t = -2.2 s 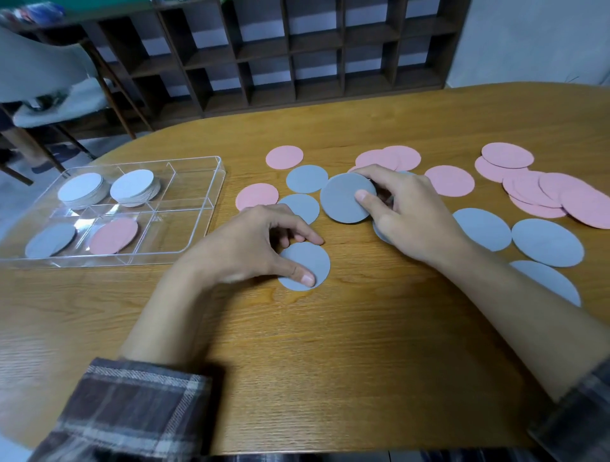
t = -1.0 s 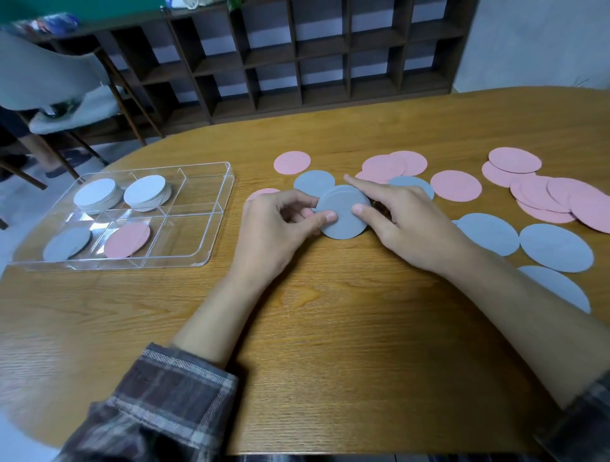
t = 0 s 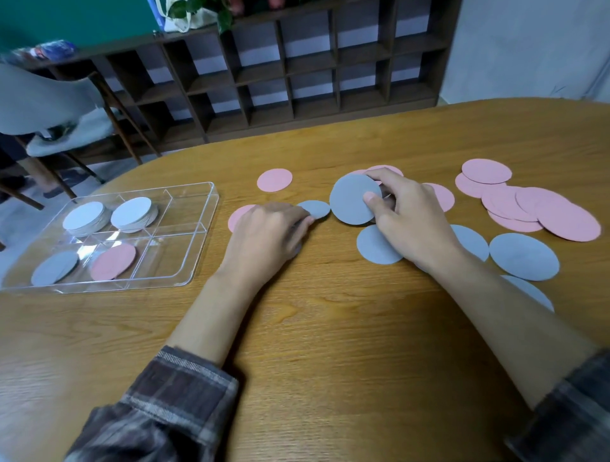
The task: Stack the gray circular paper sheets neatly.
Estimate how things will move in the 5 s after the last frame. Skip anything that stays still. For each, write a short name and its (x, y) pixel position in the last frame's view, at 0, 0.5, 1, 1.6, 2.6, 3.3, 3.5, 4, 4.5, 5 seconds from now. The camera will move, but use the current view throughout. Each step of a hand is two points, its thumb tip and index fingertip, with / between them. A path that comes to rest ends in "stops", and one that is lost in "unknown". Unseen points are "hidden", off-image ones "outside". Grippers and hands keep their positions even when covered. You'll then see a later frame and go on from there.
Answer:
stack of gray paper circles: (356, 198) (340, 210) (330, 217) (332, 216) (324, 216) (383, 207) (421, 206) (416, 203) (405, 210) (420, 205)
gray paper circle: (311, 210) (318, 214) (329, 219) hidden hidden hidden hidden hidden hidden hidden
gray paper circle: (281, 240) (281, 240) (280, 241) (279, 241) (313, 227) hidden hidden hidden hidden hidden
gray paper circle: (379, 245) (379, 245) (379, 245) (379, 245) (379, 245) (379, 245) (379, 245) (391, 224) (403, 215) hidden
left hand: (309, 216)/(304, 222) (297, 211)/(295, 211) (317, 228)/(306, 211) (292, 246)/(295, 241) (306, 211)/(305, 200) (362, 243)/(349, 220) (400, 268)/(382, 229) (381, 219)/(378, 220) (389, 216)/(382, 196) (391, 217)/(382, 186)
right hand: (371, 193)/(360, 176) (357, 204)/(335, 189) (343, 210)/(333, 186) (345, 209)/(334, 193) (340, 204)/(326, 186) (399, 207)/(385, 193) (437, 207)/(423, 194) (436, 200)/(419, 170) (434, 202)/(411, 176) (436, 204)/(424, 188)

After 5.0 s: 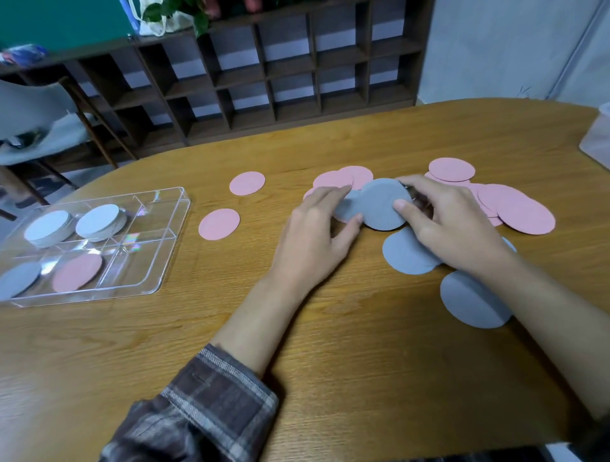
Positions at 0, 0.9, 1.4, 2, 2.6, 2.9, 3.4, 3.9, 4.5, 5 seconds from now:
stack of gray paper circles: (385, 204) (390, 198) (372, 210) (419, 197) (429, 198) (423, 199) (406, 206) (422, 198) (413, 202) (401, 211)
gray paper circle: (350, 207) (364, 219) (370, 216) hidden hidden hidden hidden hidden hidden hidden
gray paper circle: (412, 251) (412, 251) (412, 251) (412, 251) (412, 251) (412, 251) (412, 251) (406, 253) (410, 230) (404, 219)
gray paper circle: hidden (423, 245) (423, 246) (423, 246) (417, 240) (409, 216) (404, 212) hidden hidden hidden
left hand: (357, 217)/(349, 186) (346, 210)/(346, 208) (357, 218)/(353, 194) (410, 254)/(391, 226) (423, 245)/(416, 244) (393, 215)/(398, 208) (393, 214)/(384, 193) (422, 261)/(398, 226) (391, 225)/(384, 213) (391, 216)/(378, 196)
right hand: (399, 203)/(389, 188) (407, 196)/(394, 168) (395, 203)/(379, 176) (433, 196)/(424, 184) (444, 199)/(435, 171) (441, 199)/(425, 167) (424, 204)/(412, 168) (439, 201)/(428, 174) (433, 202)/(415, 171) (419, 209)/(412, 173)

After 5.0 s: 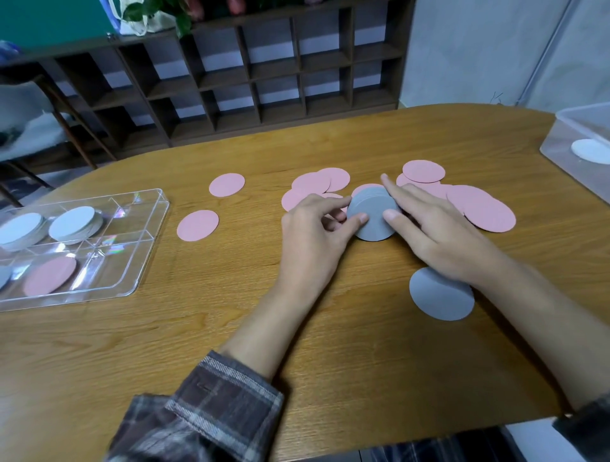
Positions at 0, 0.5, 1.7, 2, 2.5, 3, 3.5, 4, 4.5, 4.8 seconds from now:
stack of gray paper circles: (374, 211) (389, 216) (436, 206) (428, 211) (444, 202) (447, 199) (436, 209) (423, 213) (420, 216) (420, 218)
gray paper circle: (373, 218) (389, 221) hidden hidden hidden hidden hidden hidden hidden hidden
gray paper circle: (441, 293) (441, 293) (427, 231) (427, 217) hidden hidden hidden hidden hidden hidden
gray paper circle: (452, 250) (452, 250) (452, 250) (452, 250) (461, 248) (451, 241) (428, 220) hidden hidden hidden
left hand: (363, 216)/(352, 197) (376, 225)/(364, 198) (414, 223)/(408, 195) (410, 211)/(403, 195) (445, 248)/(432, 228) (445, 248)/(430, 244) (408, 220)/(403, 190) (405, 214)/(405, 209) (403, 218)/(398, 205) (399, 218)/(397, 203)
right hand: (390, 209)/(384, 174) (402, 219)/(394, 202) (461, 209)/(443, 177) (459, 205)/(438, 178) (461, 205)/(450, 180) (464, 202)/(454, 176) (459, 205)/(438, 179) (440, 218)/(441, 173) (434, 223)/(441, 176) (440, 224)/(431, 191)

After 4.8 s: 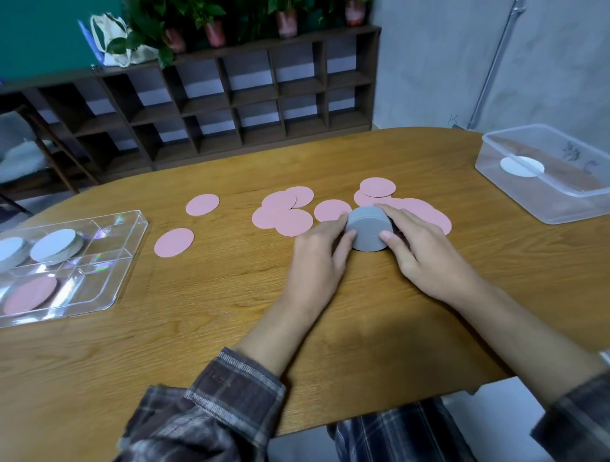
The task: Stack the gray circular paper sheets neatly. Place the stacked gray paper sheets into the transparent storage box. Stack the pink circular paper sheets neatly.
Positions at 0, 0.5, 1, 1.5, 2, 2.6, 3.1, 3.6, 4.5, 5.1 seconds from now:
stack of gray paper circles: (368, 228) (310, 249) (147, 268) (2, 280) outside outside stops
pink paper circle: (173, 242) (173, 242) (173, 242) (173, 242) (173, 242) (173, 242) (177, 241) (181, 240) (230, 223) (271, 218)
pink paper circle: (202, 204) (202, 204) (202, 204) (202, 204) (202, 204) (202, 204) (202, 204) (202, 204) (202, 204) (211, 218)
left hand: (348, 228)/(347, 215) (292, 263)/(287, 249) (113, 283)/(101, 269) outside outside outside (67, 259)/(73, 249) (194, 245)/(182, 234) (201, 214)/(212, 215) (215, 220)/(204, 209)
right hand: (383, 232)/(375, 204) (326, 256)/(318, 235) (153, 273)/(146, 253) outside outside outside (107, 249)/(94, 237) (224, 245)/(215, 225) (238, 218)/(233, 221) (278, 215)/(273, 209)

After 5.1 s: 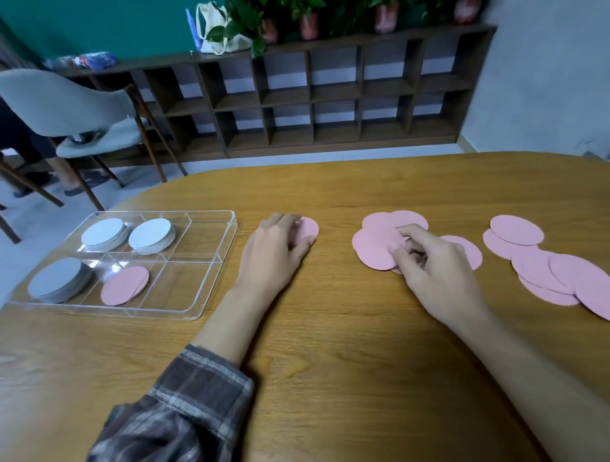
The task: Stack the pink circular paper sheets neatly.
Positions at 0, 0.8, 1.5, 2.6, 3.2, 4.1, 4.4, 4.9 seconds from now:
pink paper circle: (379, 248) (374, 252) (425, 245) (422, 249) (423, 251) (425, 247) (417, 250) (438, 247)
pink paper circle: (302, 231) (357, 251) hidden hidden hidden hidden hidden hidden
pink paper circle: (375, 242) (375, 242) (375, 242) hidden (374, 248) (397, 258) (407, 256) hidden
left hand: (311, 237)/(300, 221) (339, 239)/(345, 238) (378, 265)/(370, 241) (385, 250)/(386, 245) (392, 255)/(380, 236) (381, 240)/(379, 242) (390, 253)/(394, 242) (385, 248)/(381, 229)
right hand: (393, 248)/(387, 239) (393, 243)/(374, 242) (437, 247)/(428, 241) (447, 246)/(423, 243) (440, 250)/(427, 237) (444, 245)/(427, 232) (443, 244)/(416, 234) (457, 239)/(442, 229)

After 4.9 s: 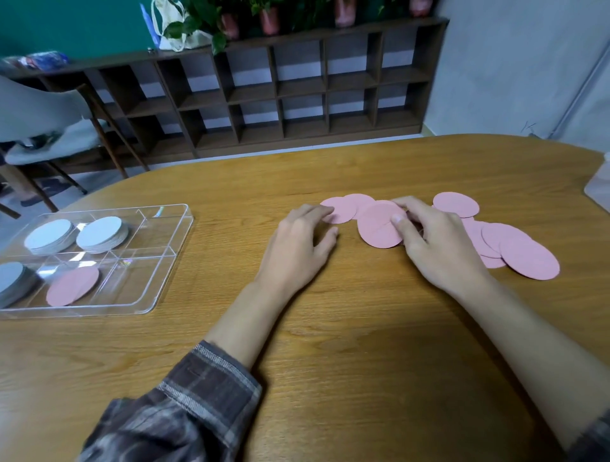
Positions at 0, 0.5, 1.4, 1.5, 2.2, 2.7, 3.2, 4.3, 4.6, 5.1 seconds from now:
pink paper circle: (382, 224) (388, 221) (367, 225) (367, 227) (396, 214) (390, 217) (377, 222) (458, 215) (461, 208) (442, 216)
pink paper circle: (336, 210) (339, 217) (364, 229) hidden hidden hidden hidden hidden hidden hidden
pink paper circle: (359, 204) (359, 204) (359, 204) (359, 204) (352, 197) (346, 225) (360, 232) hidden hidden hidden
pink paper circle: hidden hidden hidden hidden (400, 237) (400, 237) hidden (403, 230) (407, 235) (418, 232)
left hand: (334, 229)/(331, 211) (345, 223)/(338, 217) (348, 225)/(349, 215) (350, 225)/(348, 218) (356, 224)/(347, 199) (344, 221)/(340, 228) (338, 219)/(342, 218) (409, 250)/(393, 219) (414, 244)/(398, 232) (402, 227)/(400, 225)
right hand: (396, 214)/(384, 207) (401, 213)/(390, 204) (385, 216)/(366, 211) (378, 224)/(366, 213) (410, 210)/(399, 196) (402, 213)/(390, 199) (394, 215)/(372, 206) (474, 212)/(461, 196) (480, 205)/(467, 189) (463, 212)/(443, 194)

